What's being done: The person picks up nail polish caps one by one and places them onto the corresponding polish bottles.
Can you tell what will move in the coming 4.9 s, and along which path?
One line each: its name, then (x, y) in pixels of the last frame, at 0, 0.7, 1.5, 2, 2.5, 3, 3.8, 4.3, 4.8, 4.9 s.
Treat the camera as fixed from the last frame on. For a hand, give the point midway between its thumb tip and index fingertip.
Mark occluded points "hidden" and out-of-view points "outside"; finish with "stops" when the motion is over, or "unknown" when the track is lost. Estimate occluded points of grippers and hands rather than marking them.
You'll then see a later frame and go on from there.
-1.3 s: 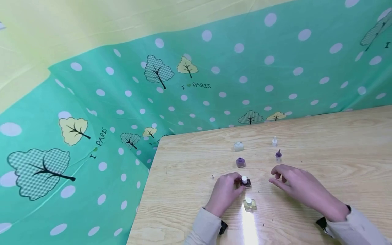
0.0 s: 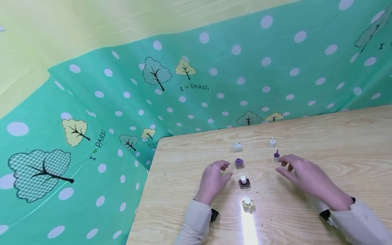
white cap with purple brush: (277, 157) (277, 157) (276, 156) (276, 157) (278, 157) (280, 159) (272, 160) (268, 160) (266, 162) (265, 163)
left hand: (229, 171) (230, 164) (235, 164) (237, 165) (236, 165) (237, 167) (239, 166) (240, 167) (242, 168) (243, 168)
right hand: (276, 166) (277, 159) (273, 161) (273, 161) (276, 162) (278, 165) (269, 164) (265, 163) (262, 165) (261, 166)

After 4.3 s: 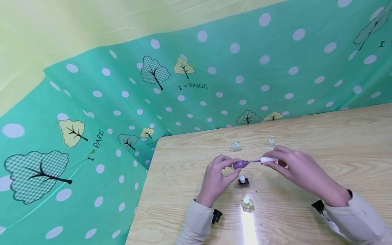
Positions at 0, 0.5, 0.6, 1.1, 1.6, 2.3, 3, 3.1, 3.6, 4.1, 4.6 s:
purple nail polish bottle: (240, 164) (242, 165) (243, 166) (246, 168) (246, 169) (246, 172) (243, 170) stops
white cap with purple brush: (267, 160) (264, 162) (263, 163) (261, 166) (259, 167) (260, 169) (257, 167) (257, 168) (256, 169) (258, 167) (259, 166)
left hand: (239, 167) (241, 168) (242, 168) (246, 170) stops
right hand: (264, 163) (261, 165) (260, 166) (256, 170) (255, 171) (257, 174) (257, 170) (258, 170) (261, 171) (264, 170) (260, 168)

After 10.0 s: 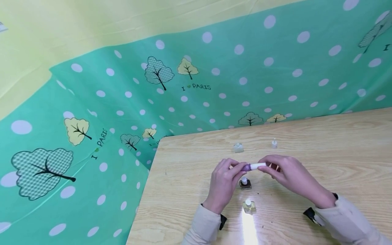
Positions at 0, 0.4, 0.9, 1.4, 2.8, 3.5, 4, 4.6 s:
white cap with purple brush: (257, 166) (256, 164) (253, 161) (243, 157) (241, 160) stops
left hand: (246, 170) (247, 169) (245, 167) (241, 165) (238, 168) (232, 158) (233, 151) (236, 149)
right hand: (258, 169) (256, 166) (256, 164) (263, 162) (273, 156) (277, 150) (274, 147) (270, 148)

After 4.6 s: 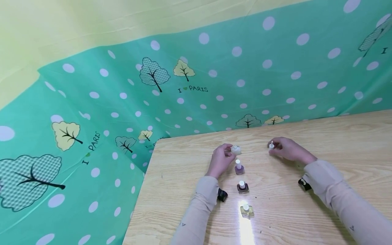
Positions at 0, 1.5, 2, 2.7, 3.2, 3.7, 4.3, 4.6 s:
clear whitish nail polish bottle: (235, 150) (227, 154) (226, 155) (230, 159) (234, 163) (236, 164) (237, 166) (239, 167)
white cap with clear brush: (272, 146) (273, 149) (271, 146) (268, 152) (262, 157) (259, 160) (257, 162) (255, 163)
left hand: (233, 151) (226, 156) (224, 156) (229, 159) (233, 164) (236, 165) (238, 166) (240, 168)
right hand: (268, 151) (271, 156) (269, 149) (264, 155) (259, 159) (256, 161) (253, 164) (250, 166)

